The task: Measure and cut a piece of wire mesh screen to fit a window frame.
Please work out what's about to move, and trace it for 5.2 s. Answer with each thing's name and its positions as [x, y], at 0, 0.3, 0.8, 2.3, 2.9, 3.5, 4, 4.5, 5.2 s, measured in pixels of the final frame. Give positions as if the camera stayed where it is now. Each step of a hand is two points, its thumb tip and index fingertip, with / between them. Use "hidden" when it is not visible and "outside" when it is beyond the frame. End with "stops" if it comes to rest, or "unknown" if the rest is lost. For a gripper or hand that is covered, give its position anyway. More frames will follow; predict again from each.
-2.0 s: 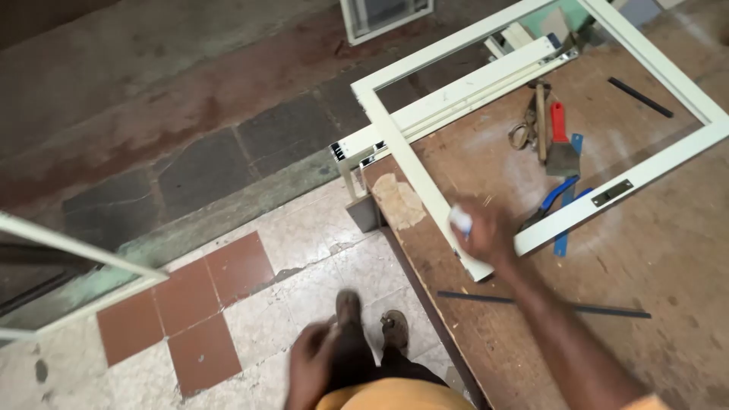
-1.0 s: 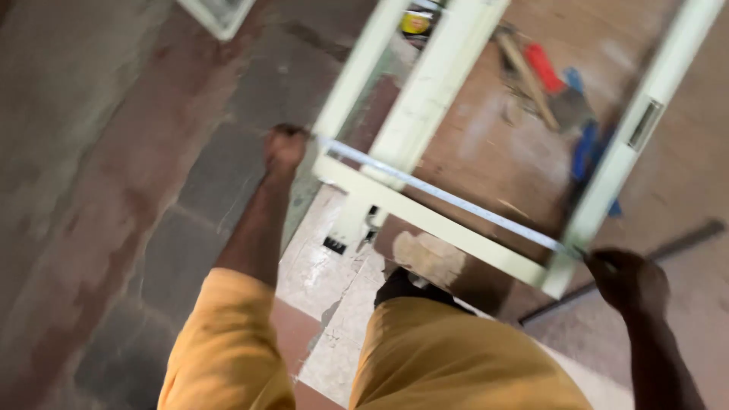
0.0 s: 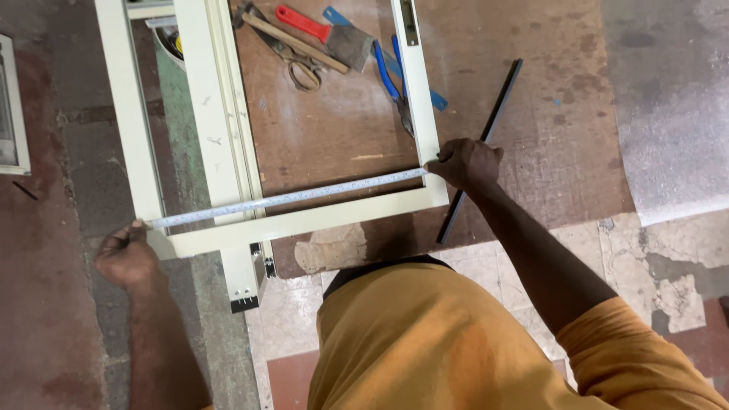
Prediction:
blue and white tape measure: [440, 167] [468, 171] [567, 204] [582, 285] [702, 384] outside outside outside outside
large brass-handled scissors: [288, 59] [288, 59] [288, 59] [318, 69] [685, 307] outside outside outside outside
left hand: [140, 225]/[137, 226] [124, 216]/[130, 225] [377, 103]/[369, 82] [309, 85]/[294, 77] [575, 294]/[570, 291] outside outside [551, 246]/[531, 253] [520, 225]/[511, 226]
right hand: [430, 171]/[444, 164] [451, 172]/[466, 165] [557, 194]/[562, 194] [579, 272]/[575, 272] [682, 365]/[675, 368] outside outside outside outside

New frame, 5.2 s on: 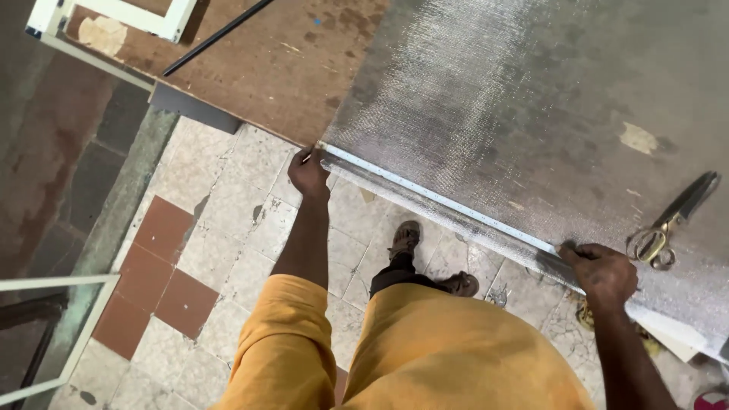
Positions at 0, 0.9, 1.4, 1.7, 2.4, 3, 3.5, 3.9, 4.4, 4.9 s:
blue and white tape measure: [572, 255] [566, 258] [565, 256] [560, 255] [564, 255] [580, 288] [655, 312] outside stops
large brass-handled scissors: [670, 223] [670, 223] [670, 223] [670, 223] [670, 223] [670, 223] [670, 223] [679, 236] [667, 235] [663, 261]
left hand: [314, 144]/[315, 147] [317, 146]/[315, 142] [401, 172]/[405, 171] [535, 245]/[515, 247] [544, 245]/[528, 245] [543, 249]/[526, 247] [542, 254]/[528, 253] [546, 255]/[527, 253] [545, 255]/[528, 254] [560, 259]/[544, 257]
right hand: [562, 255]/[577, 254] [548, 252]/[560, 257] [546, 253]/[557, 253] [548, 252]/[559, 255] [550, 251]/[559, 253] [547, 273]/[565, 268] [663, 295]/[655, 297] [649, 258]/[668, 264] [606, 257]/[637, 264] [610, 285]/[605, 277]

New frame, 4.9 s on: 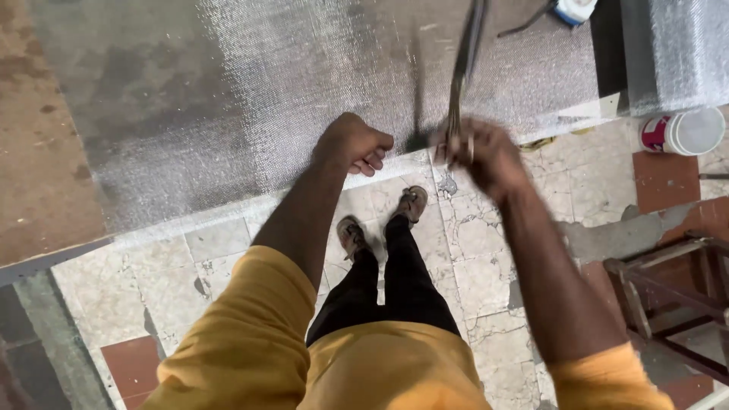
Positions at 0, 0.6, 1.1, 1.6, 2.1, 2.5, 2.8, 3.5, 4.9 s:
large brass-handled scissors: [459, 82] [426, 228] [420, 210] [415, 199] [410, 190] [410, 188] [406, 188] [409, 186] [405, 195]
wire mesh sheet: [319, 97] [331, 98] [324, 99] [324, 107] [319, 107] [315, 108] [313, 110] [312, 112] [311, 103]
left hand: [393, 147]/[381, 156] [399, 135]/[387, 144] [395, 138]/[387, 144] [395, 137]/[387, 145] [394, 134]/[387, 143] [394, 133]/[387, 143] [393, 135]/[385, 143] [393, 134]/[384, 144] [389, 182]/[386, 187]
right hand: [450, 136]/[441, 132] [438, 256]/[424, 264] [430, 237]/[420, 247] [423, 224]/[415, 231] [417, 213]/[411, 224] [416, 215]/[416, 224] [421, 214]/[407, 223] [420, 211]/[410, 223] [412, 221]/[410, 235]

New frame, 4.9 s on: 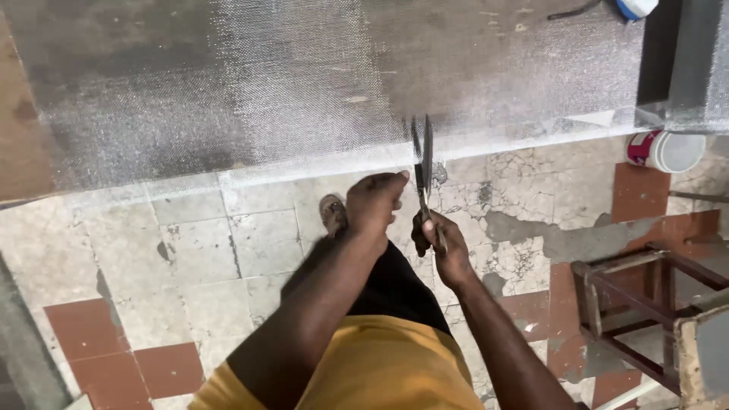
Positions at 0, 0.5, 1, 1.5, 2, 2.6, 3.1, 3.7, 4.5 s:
large brass-handled scissors: [424, 194] [421, 196] [423, 194] [423, 191] [423, 190] [423, 191] [420, 188] [420, 177] [414, 164]
wire mesh sheet: [330, 85] [328, 92] [328, 94] [327, 96] [326, 97] [330, 96] [325, 95] [321, 92] [314, 82]
left hand: [406, 179]/[402, 183] [415, 168]/[412, 173] [415, 166]/[411, 173] [413, 166]/[409, 175] [414, 168]/[411, 176] [413, 169]/[410, 177] [413, 168]/[408, 179] [407, 165]/[402, 178] [403, 164]/[401, 176]
right hand: [427, 222]/[420, 235] [424, 225]/[416, 237] [427, 227]/[413, 231] [429, 224]/[413, 230] [429, 222]/[413, 228] [426, 219]/[415, 233] [421, 220]/[416, 239] [423, 205]/[416, 228] [414, 193]/[414, 217]

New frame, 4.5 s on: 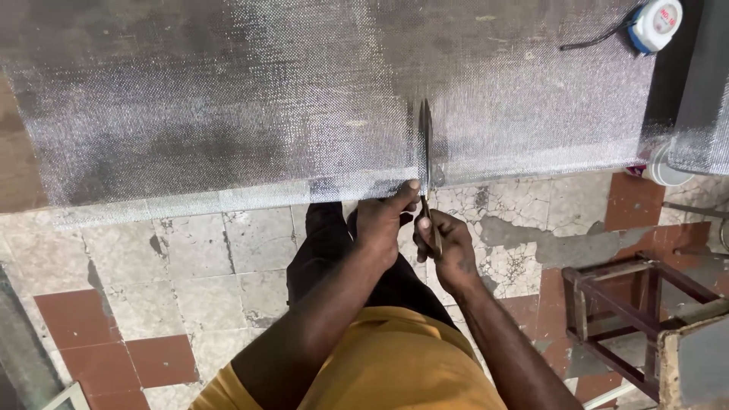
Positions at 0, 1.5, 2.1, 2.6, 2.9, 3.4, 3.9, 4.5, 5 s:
large brass-handled scissors: [425, 187] [430, 164] [431, 155] [433, 128] [429, 119] [428, 87] [428, 77] [424, 46] outside
wire mesh sheet: [330, 100] [338, 97] [336, 94] [339, 91] [336, 86] [342, 79] [344, 74] [342, 70] [346, 57]
left hand: [414, 186]/[411, 196] [418, 223]/[408, 228] [419, 221]/[409, 220] [422, 225]/[412, 233] [420, 224]/[405, 233] [421, 225]/[404, 239] [425, 222]/[409, 236] [424, 221]/[414, 226] [423, 224]/[416, 227]
right hand: [423, 217]/[421, 239] [430, 182]/[424, 203] [425, 179]/[431, 205] [434, 139]/[422, 151] [423, 142]/[429, 170] [429, 98]/[415, 113] [420, 96]/[421, 124] [421, 70]/[424, 93] [420, 13]/[402, 34]

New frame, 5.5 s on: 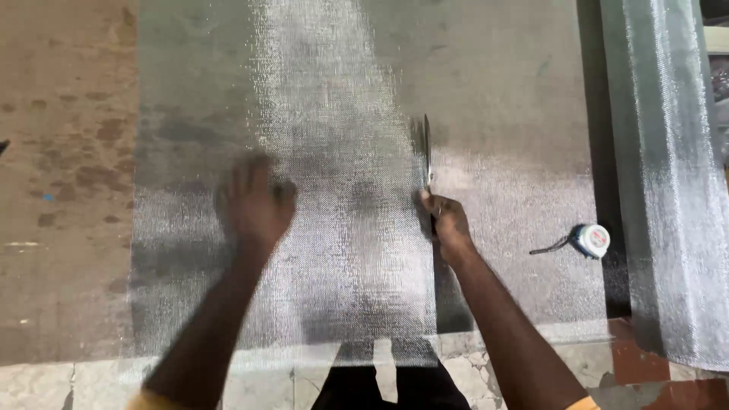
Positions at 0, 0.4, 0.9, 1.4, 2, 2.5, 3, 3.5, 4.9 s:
large brass-handled scissors: [429, 180] [430, 192] [440, 171] [439, 162] [438, 136] [440, 135] [441, 122] [440, 120] [441, 92]
left hand: [290, 186]/[266, 158] [281, 158]/[259, 136] [286, 155]/[260, 141] stops
right hand: [425, 191]/[424, 199] [427, 212]/[432, 234] [436, 181]/[430, 196] [435, 177]/[434, 200] [437, 144]/[437, 159] [434, 148]/[434, 163] [439, 133]/[441, 156] [441, 132]/[445, 154] [439, 106]/[439, 119]

